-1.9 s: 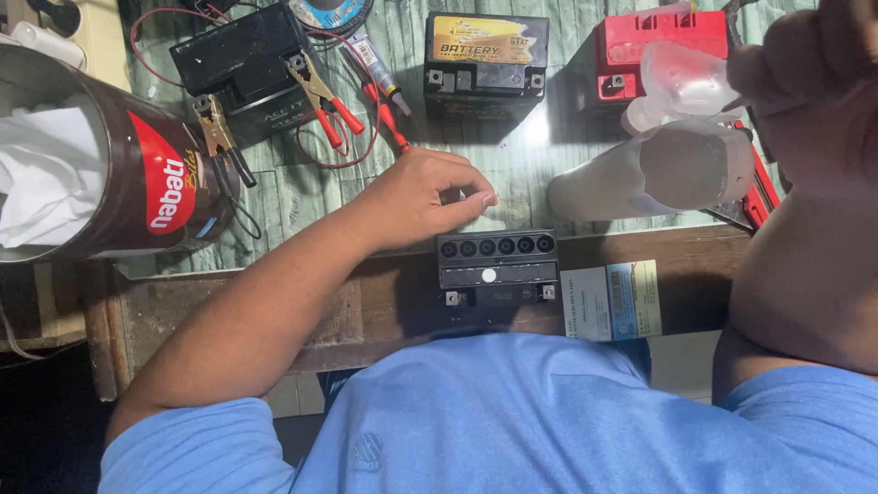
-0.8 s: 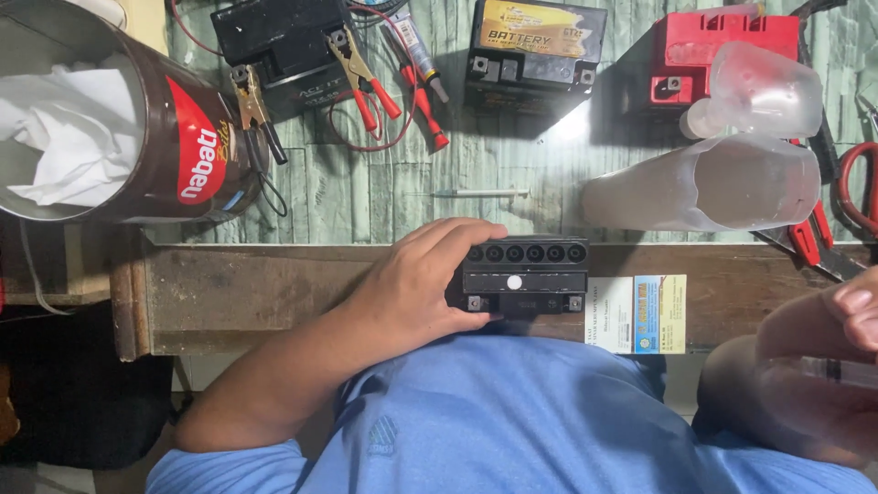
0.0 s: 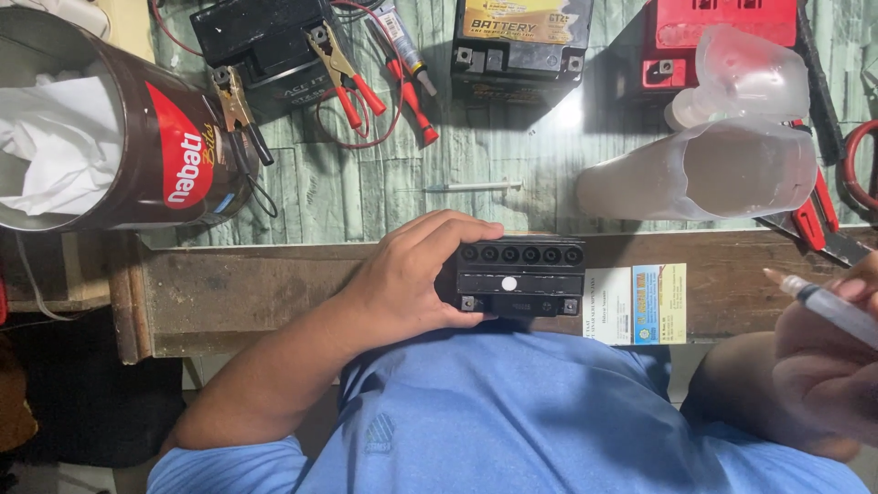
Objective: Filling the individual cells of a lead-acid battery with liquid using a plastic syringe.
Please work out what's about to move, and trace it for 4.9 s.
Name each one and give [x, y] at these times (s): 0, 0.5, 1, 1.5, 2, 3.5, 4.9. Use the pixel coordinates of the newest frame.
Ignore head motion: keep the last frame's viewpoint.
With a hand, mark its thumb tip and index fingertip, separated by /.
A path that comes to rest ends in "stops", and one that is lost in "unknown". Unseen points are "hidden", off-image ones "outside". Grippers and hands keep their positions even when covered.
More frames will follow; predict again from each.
large clear plastic syringe: [834, 307] [605, 316] [529, 263] [521, 258] [514, 263] [529, 256] [518, 247]
left hand: [491, 315]/[495, 234] [489, 318]/[497, 235] [448, 246]/[503, 181] [469, 226]/[524, 211] [504, 282]/[529, 252] [525, 267]/[531, 239] [523, 264]/[519, 252]
right hand: [853, 308]/[872, 307] [642, 377]/[647, 364] [537, 289]/[554, 262] [526, 277]/[541, 254] [533, 283]/[533, 264] [519, 262]/[622, 259] [529, 261]/[577, 241]

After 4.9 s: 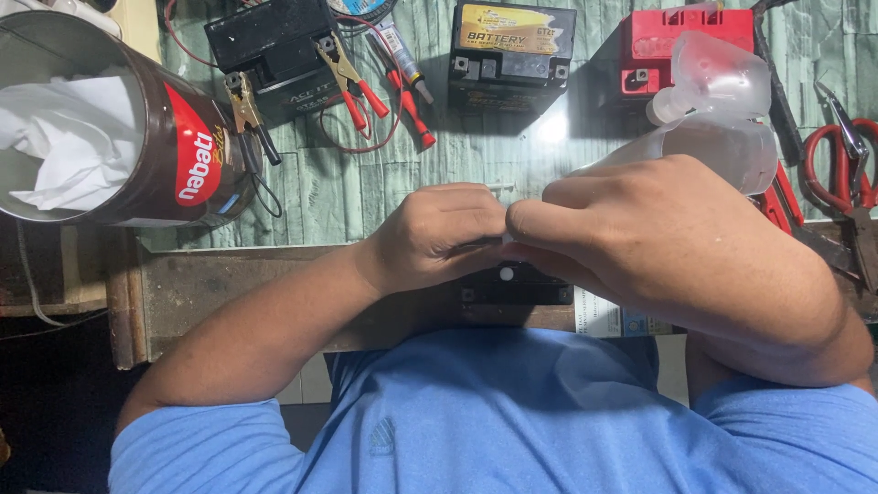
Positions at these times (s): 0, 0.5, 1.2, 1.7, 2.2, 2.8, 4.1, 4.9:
large clear plastic syringe: [512, 236] [516, 237] [523, 238] [526, 237] [533, 239] [526, 235] [520, 242] [512, 238]
left hand: [517, 250]/[513, 240] [512, 250]/[508, 238] [515, 253]/[525, 228] [514, 253]/[523, 226] [511, 253]/[524, 229] [512, 246]/[527, 228] [510, 249]/[524, 234] [515, 251]/[519, 240]
right hand: [522, 250]/[565, 229] [515, 243]/[558, 229] [524, 238]/[612, 240] [525, 241]/[601, 237] [526, 247]/[621, 241] [527, 245]/[623, 240] [518, 253]/[591, 242] [523, 244]/[572, 232]

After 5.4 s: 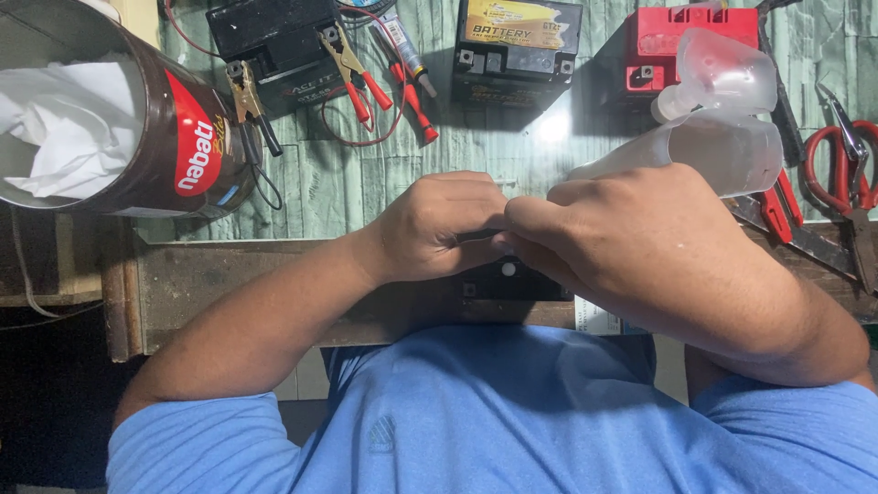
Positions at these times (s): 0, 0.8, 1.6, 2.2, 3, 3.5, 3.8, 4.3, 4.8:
left hand: [515, 244]/[500, 237] [515, 249]/[509, 240] [519, 252]/[523, 233] [521, 253]/[531, 229] [520, 254]/[528, 228] [521, 254]/[532, 238] [518, 253]/[531, 240] [455, 184]/[505, 187] [487, 224]/[526, 218]
right hand: [516, 237]/[565, 234] [511, 245]/[553, 232] [527, 250]/[577, 243] [532, 252]/[616, 250] [551, 256]/[585, 242] [552, 258]/[601, 253] [552, 254]/[604, 245] [547, 256]/[600, 250] [546, 255]/[584, 248]

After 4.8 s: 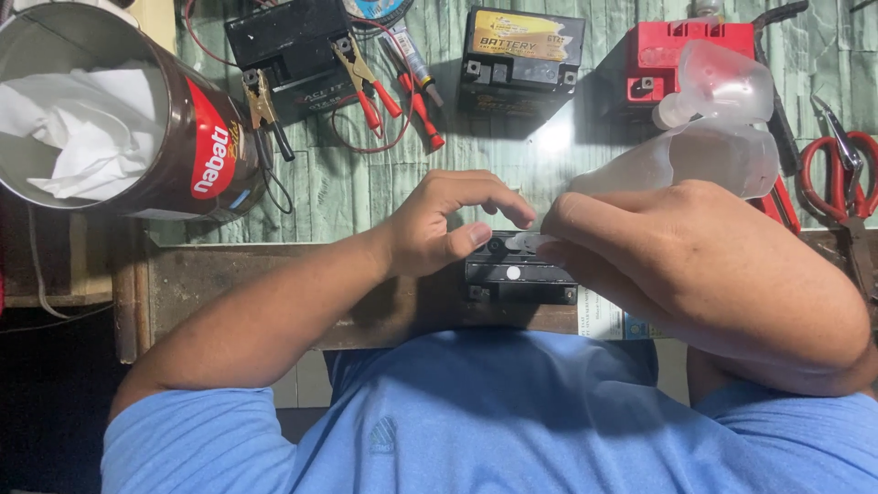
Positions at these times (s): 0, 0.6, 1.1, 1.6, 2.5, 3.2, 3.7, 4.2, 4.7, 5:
left hand: [492, 227]/[529, 222] [515, 234]/[543, 232] [519, 239]/[542, 246] [490, 209]/[533, 233] [513, 239]/[529, 249] [513, 239]/[524, 251] [514, 241]/[516, 257] stops
right hand: [550, 256]/[586, 250] [545, 262]/[582, 255] [542, 264]/[566, 253] [546, 255]/[575, 245] [544, 253]/[587, 249] [544, 257]/[583, 252] [532, 263]/[570, 252] [532, 266]/[566, 251] [538, 266]/[575, 255] [537, 266]/[576, 258]

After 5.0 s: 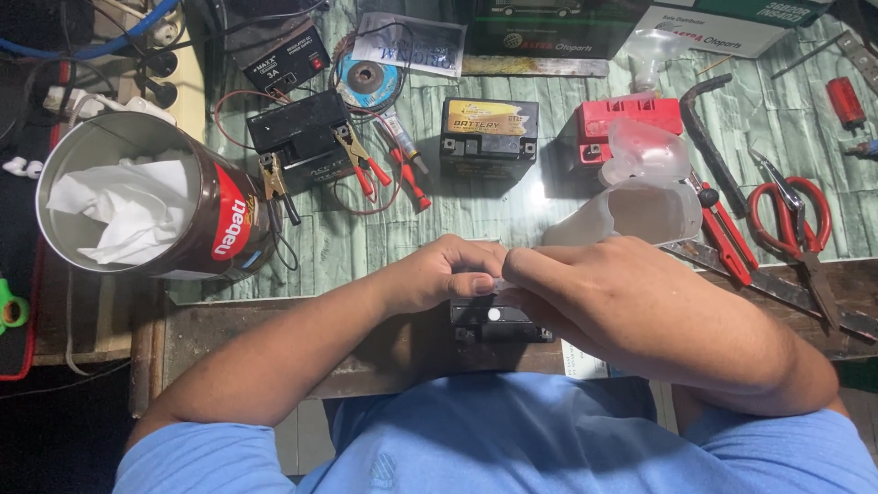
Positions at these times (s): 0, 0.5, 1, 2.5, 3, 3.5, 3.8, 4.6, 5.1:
left hand: [495, 287]/[501, 299] [495, 283]/[507, 297] [482, 258]/[507, 278] [491, 275]/[500, 284] stops
right hand: [512, 305]/[545, 296] [519, 298]/[546, 291] [518, 292]/[555, 289] [520, 288]/[549, 286] [521, 290]/[562, 286] [524, 287]/[559, 283] [518, 290]/[550, 285] [515, 300]/[544, 287] [512, 316]/[521, 268]

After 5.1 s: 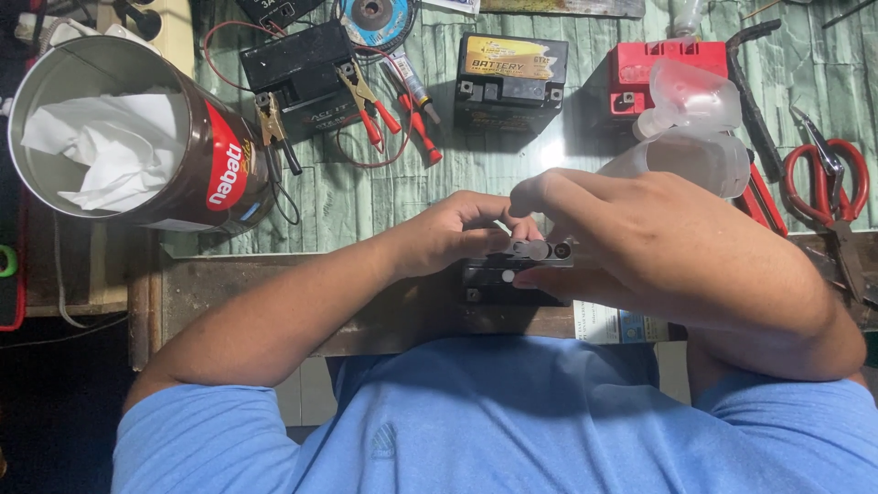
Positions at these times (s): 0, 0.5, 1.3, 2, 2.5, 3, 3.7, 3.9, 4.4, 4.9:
large clear plastic syringe: [534, 250] [536, 249] [568, 215] [782, 127] hidden hidden [824, 89] [816, 93] [827, 81] [829, 83]
left hand: [513, 240]/[520, 249] [490, 226]/[536, 204] [474, 204]/[526, 200] [479, 200]/[528, 204] [488, 194]/[527, 202] [494, 200]/[527, 208] [497, 204]/[528, 211] stops
right hand: [532, 278]/[545, 226] [531, 252]/[523, 233] [557, 235]/[565, 224] [850, 90]/[794, 101] outside/[848, 127] [824, 110]/[853, 110] [836, 54]/[814, 85] [736, 98]/[791, 88] outside/[837, 82] [871, 49]/[834, 86]

